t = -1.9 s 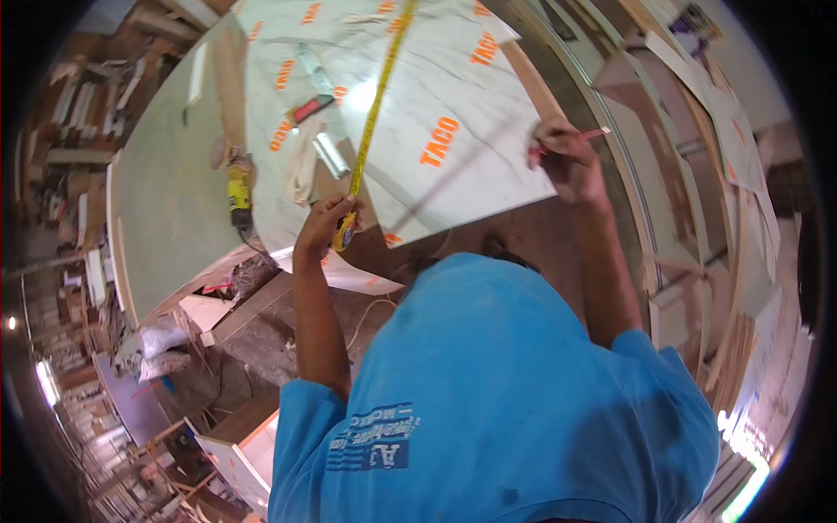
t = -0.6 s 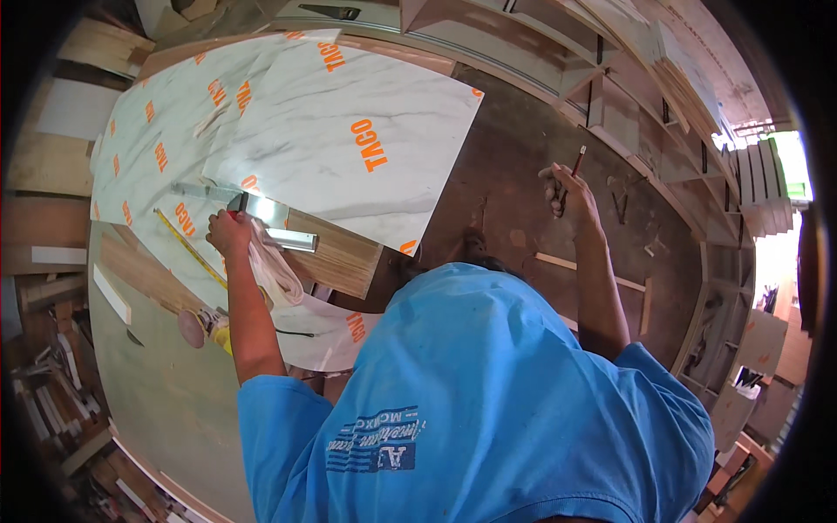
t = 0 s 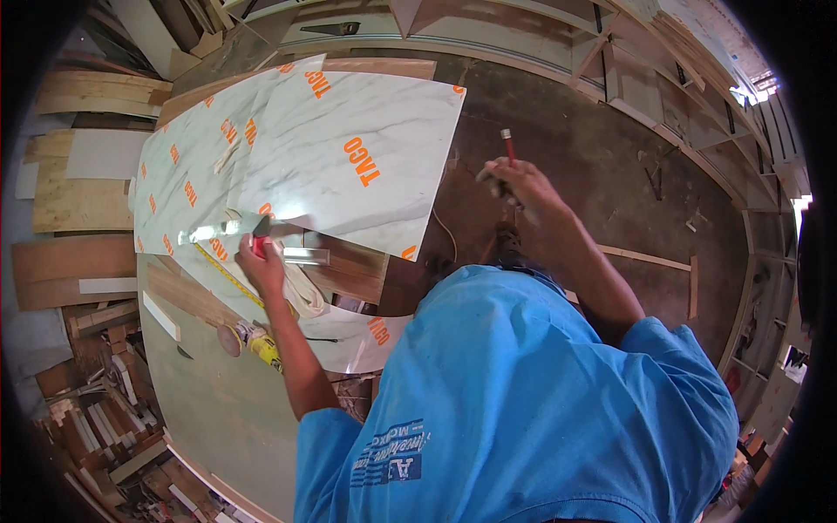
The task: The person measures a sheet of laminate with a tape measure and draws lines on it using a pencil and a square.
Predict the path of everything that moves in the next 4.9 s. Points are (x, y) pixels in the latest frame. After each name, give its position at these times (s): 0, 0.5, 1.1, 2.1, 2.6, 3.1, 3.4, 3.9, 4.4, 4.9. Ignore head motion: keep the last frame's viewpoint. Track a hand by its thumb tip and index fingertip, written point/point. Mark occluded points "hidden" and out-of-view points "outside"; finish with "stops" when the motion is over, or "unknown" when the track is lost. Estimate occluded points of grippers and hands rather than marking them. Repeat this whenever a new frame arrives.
red pencil: (511, 160) (471, 161) (473, 151) (473, 148) (476, 106) (423, 117) (416, 123) (403, 116) (444, 124) (427, 120)
steel try square with red handle: (241, 230) (424, 150) (428, 134) (423, 128) (414, 127) (403, 130) (401, 133) (396, 132) (393, 137) (405, 138)
left hand: (271, 239)/(250, 236) (458, 197)/(430, 181) (457, 194)/(415, 151) (457, 190)/(418, 147) stops
right hand: (490, 164)/(483, 179) (450, 178)/(447, 180) (451, 166)/(451, 171) (454, 160)/(455, 168) (457, 107)/(457, 122) (418, 127)/(414, 128) (412, 131)/(413, 132) (399, 128)/(402, 126) (440, 136)/(444, 134) (424, 131)/(428, 129)

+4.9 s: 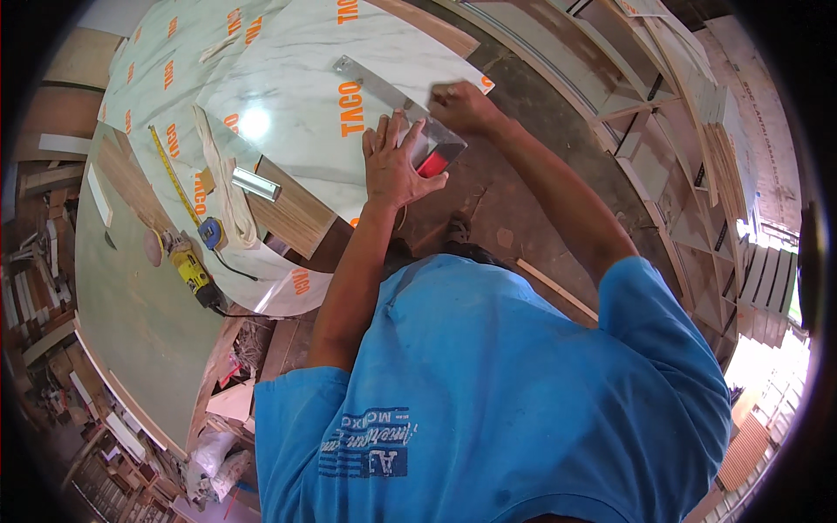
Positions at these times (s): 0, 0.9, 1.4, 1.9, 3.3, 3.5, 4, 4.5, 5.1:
red pencil: (443, 97) (459, 207) (438, 200) (439, 197) (458, 158) (415, 137) (392, 134) (375, 117) (439, 179)
steel try square with red handle: (413, 111) (391, 183) (375, 169) (373, 164) (371, 159) (369, 155) stops
left hand: (442, 175)/(424, 120) (389, 234)/(341, 178) (405, 243)/(369, 174) (401, 223)/(375, 164) (398, 222)/(376, 164) stops
right hand: (435, 106)/(440, 106) (435, 204)/(433, 214) (412, 196)/(408, 206) (412, 189)/(406, 201) (443, 144)/(438, 162) (402, 138)/(398, 142) (382, 142)/(383, 141) (370, 131)/(373, 130) (428, 179)/(431, 179)

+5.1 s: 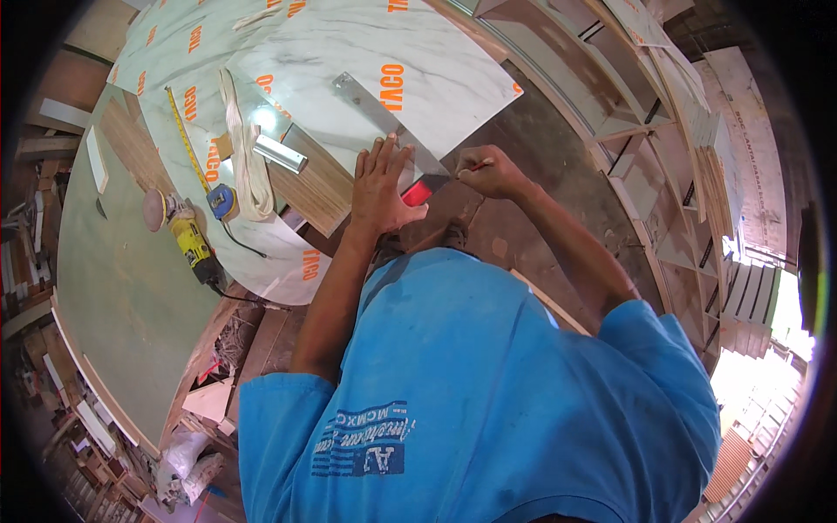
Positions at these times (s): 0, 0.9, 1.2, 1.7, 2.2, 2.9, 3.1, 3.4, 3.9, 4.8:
red pencil: (471, 167) (412, 103) (429, 117) (455, 157) (513, 186) (440, 100) (426, 87) (405, 89) (572, 168) (712, 249)
steel try square with red handle: (403, 136) (398, 131) (400, 130) (409, 135) (402, 163) (322, 236) (331, 225) (321, 168) (298, 57) hidden
white marble-pattern laminate panel: (371, 84) (371, 84) (371, 84) (371, 84) (371, 84) (355, 70) (351, 58) (333, 59) (360, 43) (360, 43)
left hand: (421, 203)/(410, 145) (422, 203)/(411, 145) (422, 203)/(412, 144) (420, 203)/(411, 145) (403, 218)/(388, 198) (356, 257)/(336, 265) (365, 254)/(343, 259) (349, 194)/(327, 200) (330, 67)/(307, 83) (506, 25)/(480, 24)
right hand: (461, 166)/(463, 167) (405, 109)/(416, 109) (419, 123)/(426, 124) (451, 163)/(455, 163) (499, 170)/(492, 191) (432, 100)/(431, 116) (413, 96)/(412, 109) (410, 98)/(413, 108) (564, 174)/(566, 176) (713, 241)/(708, 246)

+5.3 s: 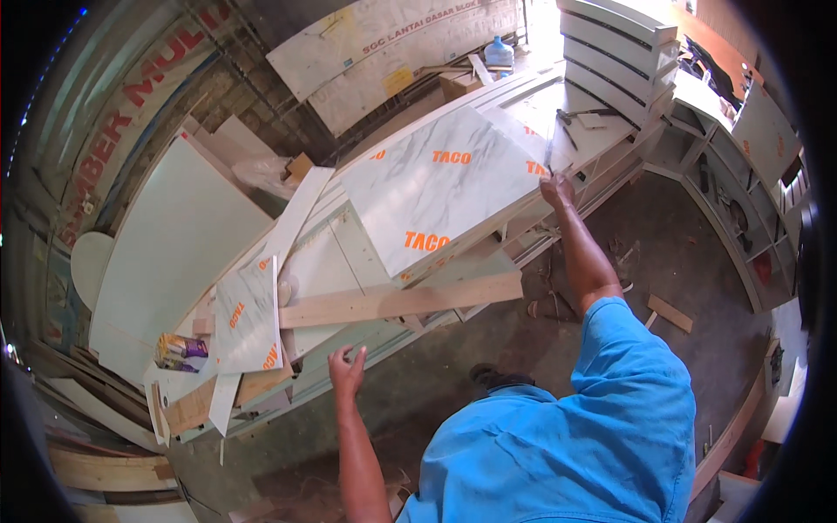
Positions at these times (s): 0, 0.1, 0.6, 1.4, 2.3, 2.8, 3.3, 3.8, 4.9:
red pencil: (551, 175) (560, 174) (544, 219) hidden (408, 500) outside outside outside outside
white marble-pattern laminate panel: (438, 187) (450, 179) (435, 185) (409, 281) outside outside outside outside outside
left hand: (364, 350)/(350, 348) (379, 312)/(362, 309) (362, 257)/(343, 261) (398, 327)/(409, 337) outside outside outside outside outside
right hand: (545, 176)/(551, 177) (551, 176)/(556, 178) (529, 217)/(536, 228) (486, 281)/(486, 290) (388, 507)/(394, 504) outside outside outside outside

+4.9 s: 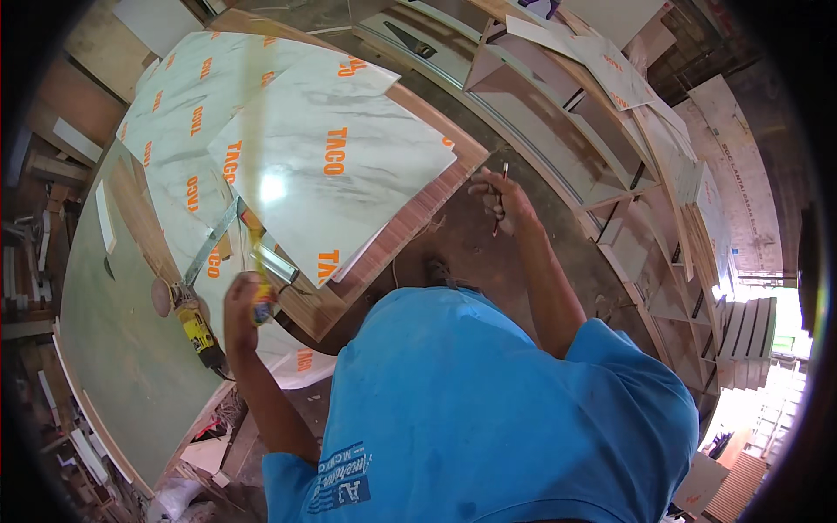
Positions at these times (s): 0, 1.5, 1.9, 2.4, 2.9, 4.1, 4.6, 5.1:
blue tape measure with yellow blade: (262, 301) (300, 297) (299, 301) (299, 300) (307, 302) stops
red pencil: (501, 200) (475, 152) (472, 150) (454, 149) (424, 160) stops
left hand: (254, 284)/(259, 279) (308, 288)/(305, 294) (308, 293)/(309, 290) (309, 296)/(311, 291) (313, 299)/(316, 291) stops
right hand: (489, 173)/(479, 183) (455, 158)/(458, 159) (456, 157)/(461, 161) (458, 114)/(448, 142) (411, 146)/(417, 168) (420, 183)/(421, 179) stops

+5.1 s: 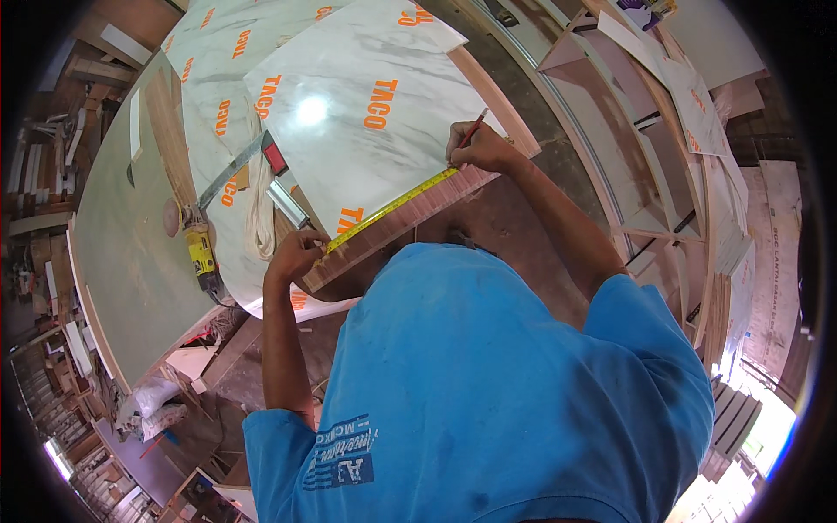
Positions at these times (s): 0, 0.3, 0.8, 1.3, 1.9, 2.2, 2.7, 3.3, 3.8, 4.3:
blue tape measure with yellow blade: (314, 255) (314, 256) (316, 253) (317, 251) (321, 248) (322, 248) (322, 248) (317, 252) (319, 258) (277, 283)
red pencil: (468, 136) (468, 136) (469, 136) (423, 154) (414, 168) (414, 168) (415, 165) (409, 165) (538, 116) (490, 161)
left hand: (321, 252)/(326, 244) (321, 252)/(326, 244) (323, 251)/(327, 244) (325, 250)/(330, 242) (326, 249)/(331, 240) (326, 248)/(332, 239) (325, 248)/(332, 238) (325, 249)/(330, 240) (325, 254)/(328, 247) (287, 277)/(288, 271)
right hand: (453, 159)/(455, 154) (452, 157)/(456, 155) (453, 157)/(457, 154) (408, 178)/(409, 175) (398, 191)/(400, 187) (398, 191)/(401, 188) (397, 187)/(401, 186) (394, 189)/(399, 187) (516, 115)/(509, 113) (471, 160)/(468, 151)

